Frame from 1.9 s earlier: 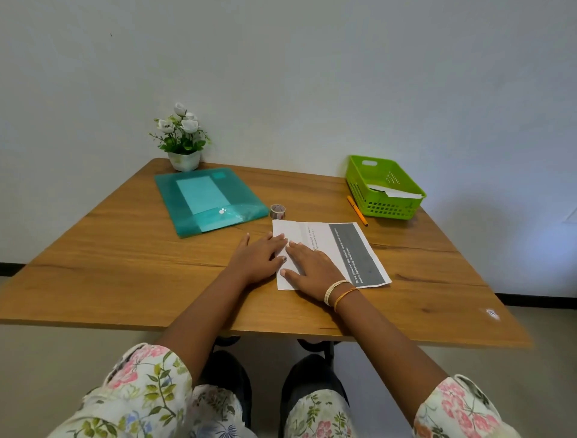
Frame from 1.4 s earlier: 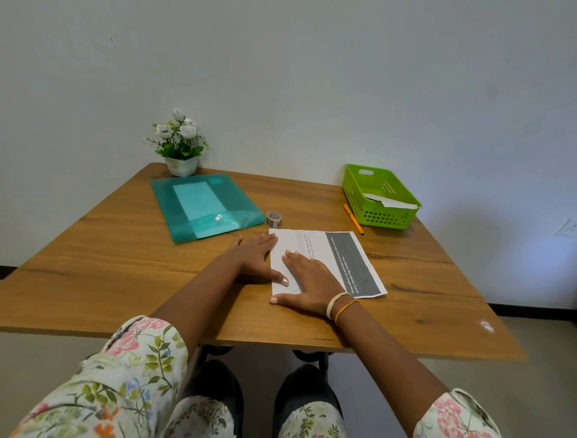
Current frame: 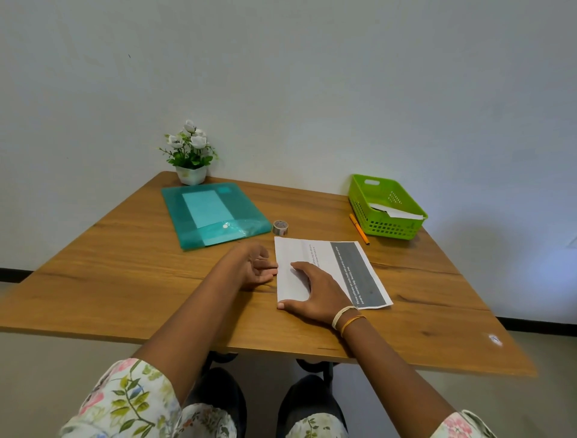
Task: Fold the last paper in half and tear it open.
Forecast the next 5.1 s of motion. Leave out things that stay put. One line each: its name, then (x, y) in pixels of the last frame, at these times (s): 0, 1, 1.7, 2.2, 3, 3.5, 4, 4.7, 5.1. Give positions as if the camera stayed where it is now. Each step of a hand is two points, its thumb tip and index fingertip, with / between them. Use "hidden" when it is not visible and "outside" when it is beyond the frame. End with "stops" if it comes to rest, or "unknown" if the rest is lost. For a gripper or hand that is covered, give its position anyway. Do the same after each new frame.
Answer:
white printed paper sheet: (331, 272) (334, 267) (327, 264) (316, 260) (320, 264) (308, 273) (305, 272) (310, 272) (312, 270)
left hand: (268, 259)/(272, 261) (300, 260)/(304, 249) (296, 270)/(293, 255) (281, 258)/(285, 246) (301, 274)/(306, 252) (301, 276)/(303, 255) (294, 274)/(292, 252) (281, 272)/(273, 248) (283, 269)/(274, 249)
right hand: (275, 302)/(291, 262) (293, 279)/(311, 245) (315, 277)/(318, 263) (316, 273)/(311, 264) (334, 269)/(334, 252) (332, 271)/(319, 257) (302, 272)/(306, 254) (333, 275)/(343, 258) (307, 278)/(312, 259)

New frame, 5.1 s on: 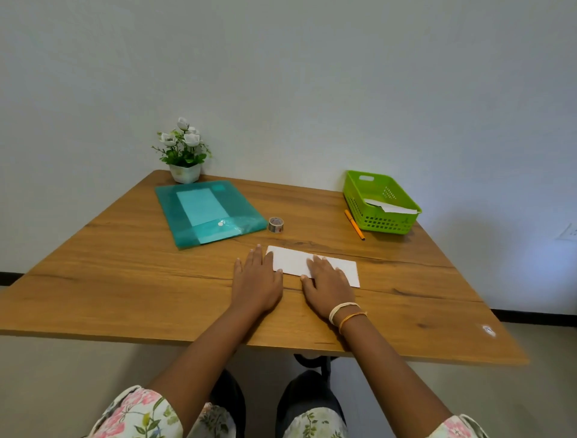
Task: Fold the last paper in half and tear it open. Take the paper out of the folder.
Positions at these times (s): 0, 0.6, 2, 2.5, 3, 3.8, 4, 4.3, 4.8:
white printed paper sheet: (308, 266) (325, 257) stops
teal plastic folder: (208, 212) (208, 212) (212, 218) (217, 220) (214, 220) (214, 214) (214, 213) (201, 210) (201, 208)
long white envelope: (206, 214) (206, 214) (206, 214) (212, 218) (220, 225) (258, 180) (241, 210) (244, 225) (242, 220)
left hand: (280, 265)/(270, 246) (223, 257)/(229, 248) (202, 252)/(191, 233) (187, 239)/(190, 239) (190, 241)/(193, 238) (209, 247)/(192, 220) (227, 251)/(226, 236) (219, 245)/(201, 235) (241, 226)/(260, 238)
right hand: (303, 274)/(309, 255) (260, 263)/(257, 249) (238, 255)/(238, 251) (232, 251)/(233, 237) (241, 243)/(246, 240) (295, 181)/(297, 159) (276, 215)/(269, 207) (269, 260)/(259, 252) (276, 252)/(268, 240)

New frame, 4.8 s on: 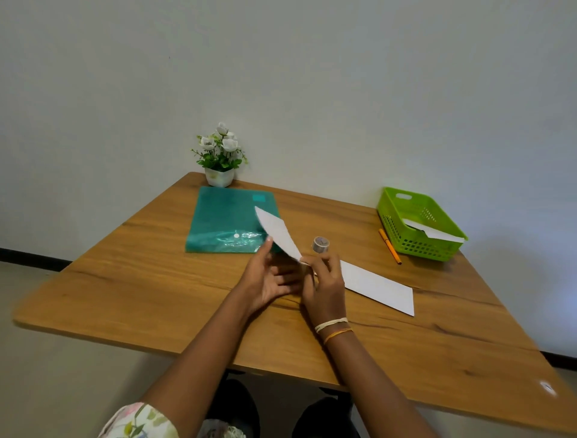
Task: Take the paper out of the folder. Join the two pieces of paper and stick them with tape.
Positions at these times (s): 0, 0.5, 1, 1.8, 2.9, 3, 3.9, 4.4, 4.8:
white printed paper sheet: (370, 284) (370, 284) (370, 284) (370, 284) (370, 284) (363, 282) (332, 309) (313, 320) (293, 315)
long white envelope: (279, 235) (266, 252) (256, 249) (258, 238) (257, 248) (255, 248) (247, 242) (255, 236) (255, 240)
left hand: (275, 239)/(293, 253) (260, 235)/(278, 242) (246, 236)/(277, 240) (267, 237)/(280, 239) (262, 242)/(282, 244) (259, 241)/(280, 243) (241, 234)/(274, 241) (250, 230)/(282, 240) (246, 231)/(284, 242)
right hand: (310, 271)/(303, 258) (289, 282)/(290, 276) (277, 289)/(282, 286) (289, 288)/(283, 270) (340, 267)/(348, 251) (343, 280)/(361, 266) (308, 294)/(310, 299) (287, 286)/(294, 295) (278, 293)/(285, 300)

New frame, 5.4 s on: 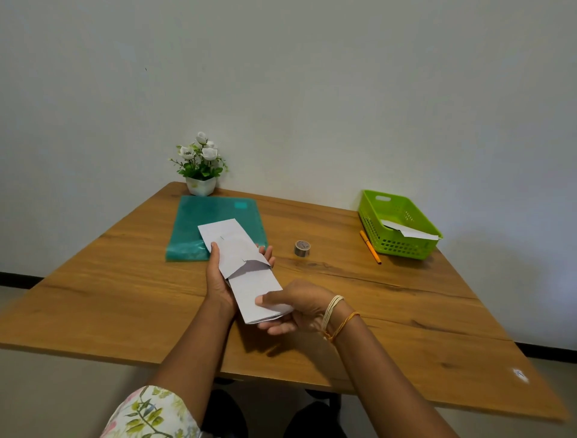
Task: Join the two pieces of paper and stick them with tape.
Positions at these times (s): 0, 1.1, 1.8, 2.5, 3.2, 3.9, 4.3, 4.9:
long white envelope: (232, 249) (249, 249) (250, 251) (320, 292) (322, 295) (318, 269) (305, 277) (296, 277)
left hand: (222, 239)/(261, 245) (238, 240)/(263, 246) (278, 268)/(276, 255) (268, 270)/(275, 261) (305, 299)/(284, 271) (276, 267)/(283, 265) (281, 273)/(281, 266) (290, 278)/(285, 266)
right hand: (254, 304)/(258, 306) (265, 273)/(277, 254) (294, 281)/(301, 269) (379, 287)/(372, 279) (372, 287)/(373, 285) (367, 280)/(359, 274) (351, 285)/(349, 274) (307, 254)/(306, 248)

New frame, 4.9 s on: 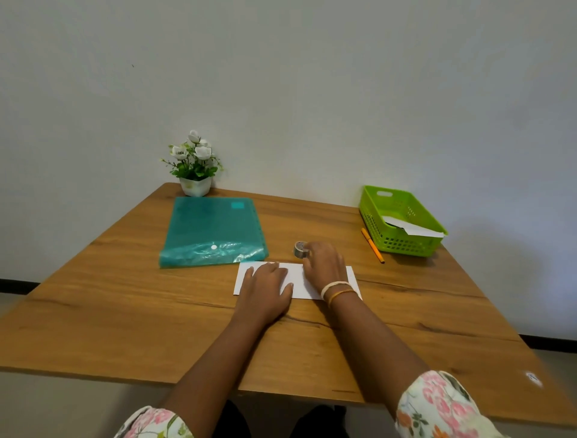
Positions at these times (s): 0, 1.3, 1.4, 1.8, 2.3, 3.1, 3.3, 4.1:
small patterned tape roll: (301, 249) (283, 263) (286, 263) (282, 264) (291, 246) stops
small piece of patterned tape: hidden hidden hidden (318, 259) (325, 262) (349, 258) (349, 259) (320, 273)
left hand: (291, 282)/(285, 269) (277, 263)/(285, 270) (278, 266)/(286, 270) (276, 271)/(281, 264) (285, 249)/(290, 253) (325, 282)/(316, 266) (325, 282)/(316, 265) (310, 262)/(316, 254)
right hand: (308, 256)/(306, 250) (293, 264)/(292, 263) (299, 261)/(297, 258) (322, 262)/(321, 261) (328, 265)/(328, 265) (354, 271)/(352, 269) (352, 274)/(351, 272) (338, 283)/(330, 278)

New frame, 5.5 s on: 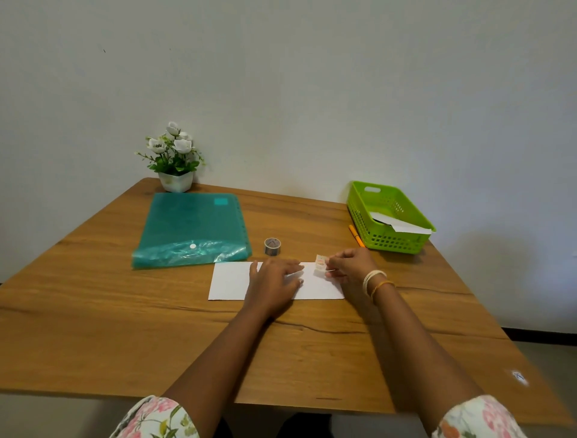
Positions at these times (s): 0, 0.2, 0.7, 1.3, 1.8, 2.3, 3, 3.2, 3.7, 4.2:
long white envelope: (276, 281) (276, 280) (276, 280) (276, 281) (276, 281) (276, 280) (277, 280) (278, 281) (281, 302) (324, 269)
small piece of patterned tape: (322, 263) (326, 267) (327, 269) (325, 269) (325, 269) (326, 269) (319, 267) (317, 266) (312, 264) (317, 216)
left hand: (302, 274)/(302, 263) (306, 280)/(304, 268) (306, 280)/(303, 268) (306, 281)/(303, 268) (307, 281)/(303, 268) (306, 280)/(302, 266) (305, 280)/(302, 267) (303, 278)/(302, 270) (303, 297)/(274, 269) (317, 250)/(311, 256)
right hand: (328, 263)/(331, 262) (332, 267)/(337, 258) (330, 268)/(335, 260) (326, 270)/(334, 267) (312, 278)/(319, 265) (317, 281)/(327, 270) (308, 284)/(322, 264) (314, 285)/(324, 264) (327, 282)/(342, 274) (342, 266)/(342, 270)

